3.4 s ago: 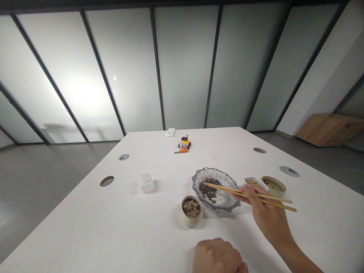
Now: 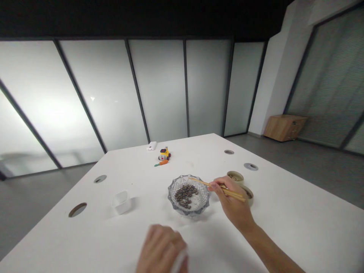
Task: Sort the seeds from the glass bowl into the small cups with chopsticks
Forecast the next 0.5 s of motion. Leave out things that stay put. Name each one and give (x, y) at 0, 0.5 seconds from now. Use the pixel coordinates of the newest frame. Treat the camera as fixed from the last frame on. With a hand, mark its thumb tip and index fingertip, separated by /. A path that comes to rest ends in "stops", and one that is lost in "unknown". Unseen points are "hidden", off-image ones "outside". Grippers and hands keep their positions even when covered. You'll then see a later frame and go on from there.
wooden chopsticks: (223, 190) (216, 192)
left hand: (185, 251)/(192, 245) (128, 204)/(117, 190)

